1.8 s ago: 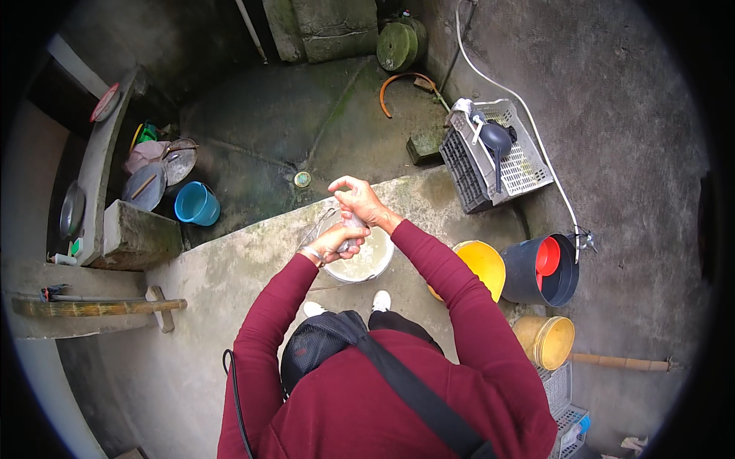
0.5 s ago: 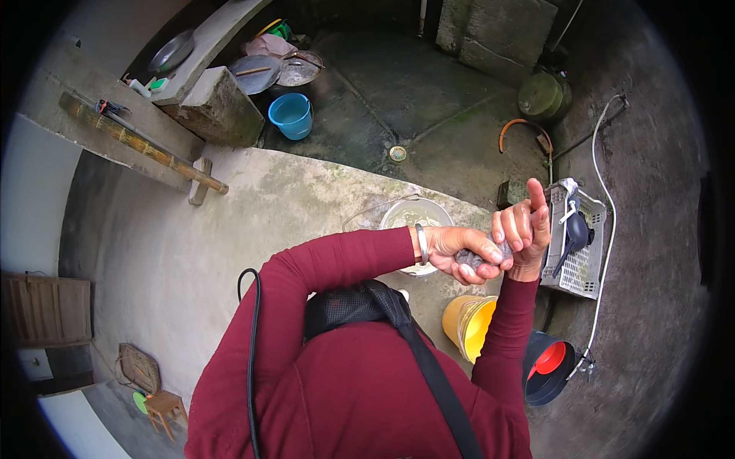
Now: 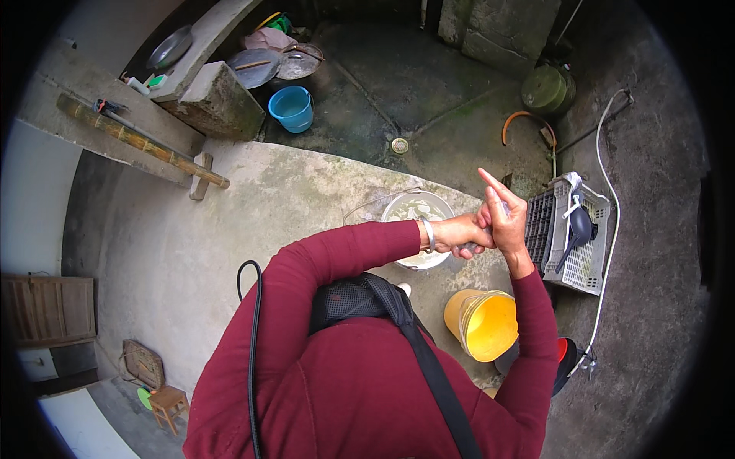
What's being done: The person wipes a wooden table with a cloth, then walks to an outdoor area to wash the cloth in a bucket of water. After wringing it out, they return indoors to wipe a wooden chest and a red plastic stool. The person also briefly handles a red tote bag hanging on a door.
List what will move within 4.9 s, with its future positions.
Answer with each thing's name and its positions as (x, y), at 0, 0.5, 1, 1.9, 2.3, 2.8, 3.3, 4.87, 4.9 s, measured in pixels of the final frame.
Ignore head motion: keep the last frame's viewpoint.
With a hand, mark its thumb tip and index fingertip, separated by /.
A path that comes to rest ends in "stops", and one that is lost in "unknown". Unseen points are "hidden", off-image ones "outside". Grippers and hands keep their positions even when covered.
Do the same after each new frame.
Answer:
grey cloth: (482, 236) (462, 215) (463, 211) (448, 212) (379, 214) (227, 270) (170, 305) (95, 291) (93, 291)
left hand: (491, 246)/(486, 244) (468, 221)/(461, 226) (471, 222)/(462, 227) (458, 227)/(451, 225) (378, 221)/(371, 216) (223, 275)/(229, 273) (146, 297)/(160, 295) (92, 291)/(91, 287) (90, 290)/(90, 286)
right hand: (486, 191)/(479, 170) (463, 181)/(458, 169) (470, 181)/(467, 174) (461, 187)/(455, 185) (384, 192)/(391, 185) (228, 249)/(234, 235) (167, 310)/(165, 300) (99, 293)/(100, 288) (99, 294)/(100, 290)

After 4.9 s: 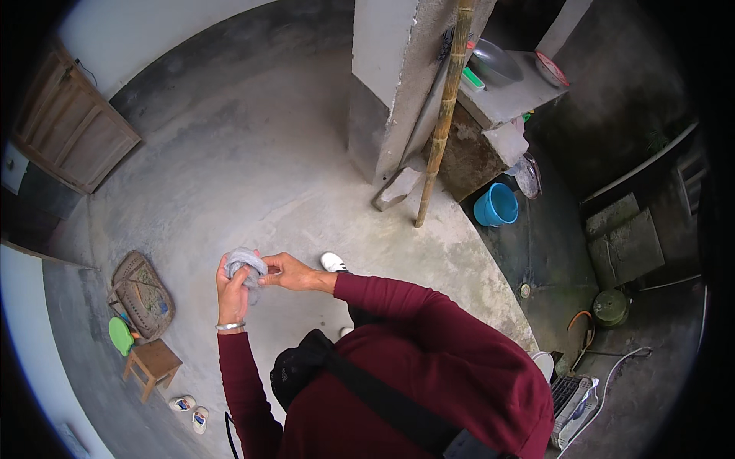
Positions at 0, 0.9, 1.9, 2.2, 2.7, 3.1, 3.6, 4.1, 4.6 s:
grey cloth: (245, 266) (159, 171) (103, 156) (74, 178) (40, 182) (59, 185) (45, 201) (19, 227) (11, 240)
left hand: (246, 266)/(243, 252) (140, 182)/(137, 169) (100, 159)/(104, 158) (83, 169)/(83, 171) (41, 178)/(41, 176) (49, 182)/(49, 178) (30, 198)/(32, 198) (17, 224)/(19, 222) unknown
right hand: (261, 284)/(258, 272) (182, 157)/(185, 154) (93, 156)/(97, 157) (71, 167)/(67, 169) (54, 183)/(54, 185) (67, 193)/(68, 195) (58, 212)/(59, 214) (23, 225)/(24, 226) unknown

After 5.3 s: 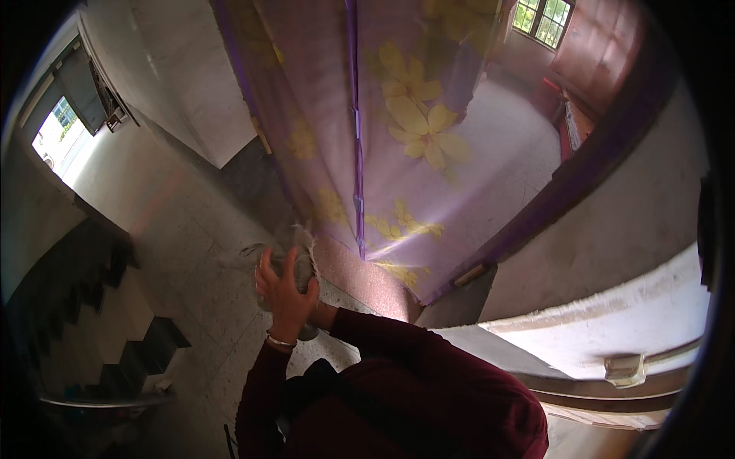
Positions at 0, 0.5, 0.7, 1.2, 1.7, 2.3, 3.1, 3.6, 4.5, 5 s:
grey cloth: (294, 266) (278, 252) (270, 247) (246, 236) (231, 220) (294, 216) (343, 199) (367, 180) (486, 262) (495, 211)
purple floral mesh curtain: (362, 126) (362, 126) (362, 126) (362, 126) (362, 126) (362, 126) (353, 157) (395, 180) (436, 398) (335, 146)
left hand: (304, 276)/(286, 254) (258, 223)/(245, 217) (250, 207)/(231, 197) (252, 221)/(254, 209) (240, 219)/(241, 228) (272, 198)/(274, 199) (333, 155)/(336, 157) (310, 142)/(305, 126) (295, 117)/(268, 111) (286, 110)/(257, 116)
right hand: (275, 284)/(265, 275) (275, 236)/(262, 231) (269, 227)/(260, 220) (230, 229)/(240, 223) (233, 223)/(230, 223) (301, 197)/(293, 197) (355, 175)/(341, 178) (405, 173)/(393, 167) (505, 273)/(508, 262) (513, 222)/(511, 210)

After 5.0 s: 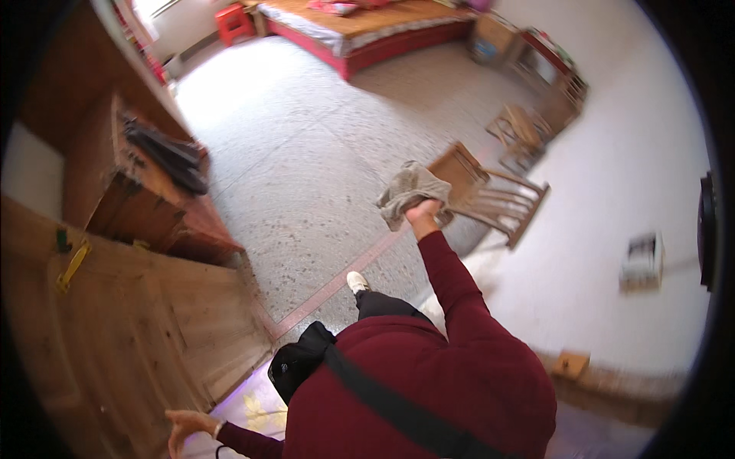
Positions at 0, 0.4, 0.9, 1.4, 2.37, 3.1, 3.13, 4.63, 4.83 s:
grey cloth: (411, 192) (360, 156) (212, 90) (110, 161) (98, 187) (82, 173) (82, 175) (101, 111) (107, 103)
purple floral mesh curtain: (253, 407) (334, 455) stops
left hand: (160, 410)/(170, 451) (143, 418)/(146, 418) (110, 226)/(107, 213) (111, 210)/(102, 217) (104, 200)/(103, 230) (116, 170)/(99, 196) (116, 172)/(100, 198) (116, 189)/(106, 210) (114, 191)/(106, 213)
right hand: (441, 184)/(425, 173) (382, 138)/(358, 136) (221, 67)/(206, 71) (119, 185)/(105, 188) (103, 209)/(94, 229) (83, 201)/(76, 200) (87, 206)/(78, 208) (101, 111)/(95, 114) (109, 117)/(101, 118)

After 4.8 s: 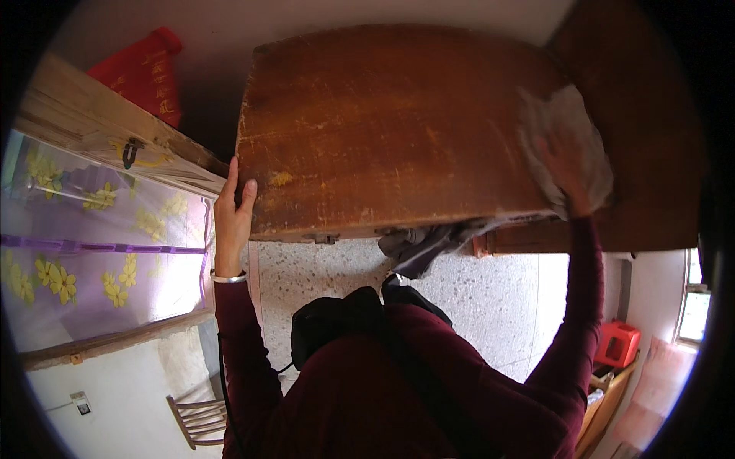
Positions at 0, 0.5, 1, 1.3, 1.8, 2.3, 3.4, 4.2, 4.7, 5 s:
grey cloth: (565, 147) (349, 174) (521, 136) (531, 128) (531, 128) (531, 128) hidden hidden hidden hidden
wooden door with yellow handle: (115, 138) (115, 138) (115, 138) (103, 126) (60, 230) (58, 284) (62, 286) (78, 285) (61, 270) (61, 270)
red tote bag: (140, 78) (140, 78) (140, 78) (140, 78) (140, 78) (140, 78) (83, 188) (73, 211) (72, 227) (83, 226)
left hand: (253, 180)/(236, 157) (238, 174)/(226, 153) (165, 112)/(98, 136) (153, 104)/(89, 118) (116, 243)/(82, 245) (108, 329)/(97, 333) (98, 357)/(93, 365) (98, 361)/(93, 365) (121, 272)/(94, 282) (121, 262)/(100, 269)
right hand: (535, 142)/(548, 123) (299, 217)/(291, 178) (515, 108)/(519, 89) (422, 41)/(425, 24) (232, 109)/(228, 91) (143, 179)/(135, 132) (77, 102)/(78, 98) (140, 259)/(117, 245) (90, 231)/(89, 221) (85, 222)/(90, 225)

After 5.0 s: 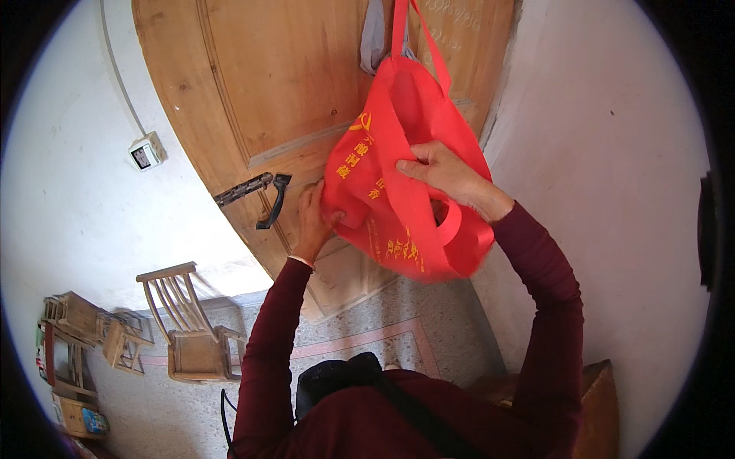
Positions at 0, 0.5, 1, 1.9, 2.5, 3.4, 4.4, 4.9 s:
red tote bag: (408, 178) (410, 182) (408, 169) (399, 147) (399, 149) (381, 144) stops
left hand: (341, 211)/(325, 181) (322, 209)/(323, 203) (320, 203)/(321, 197) (344, 226)/(338, 216) (345, 230)/(339, 226) (338, 231)/(331, 218) (304, 200)/(280, 175) (229, 188)/(227, 180)
right hand: (397, 164)/(394, 172) (450, 122)/(433, 144) (556, 216)/(539, 201) outside (383, 3)/outside (374, 155)/(395, 122) (396, 225)/(407, 197) (414, 314)/(433, 298)

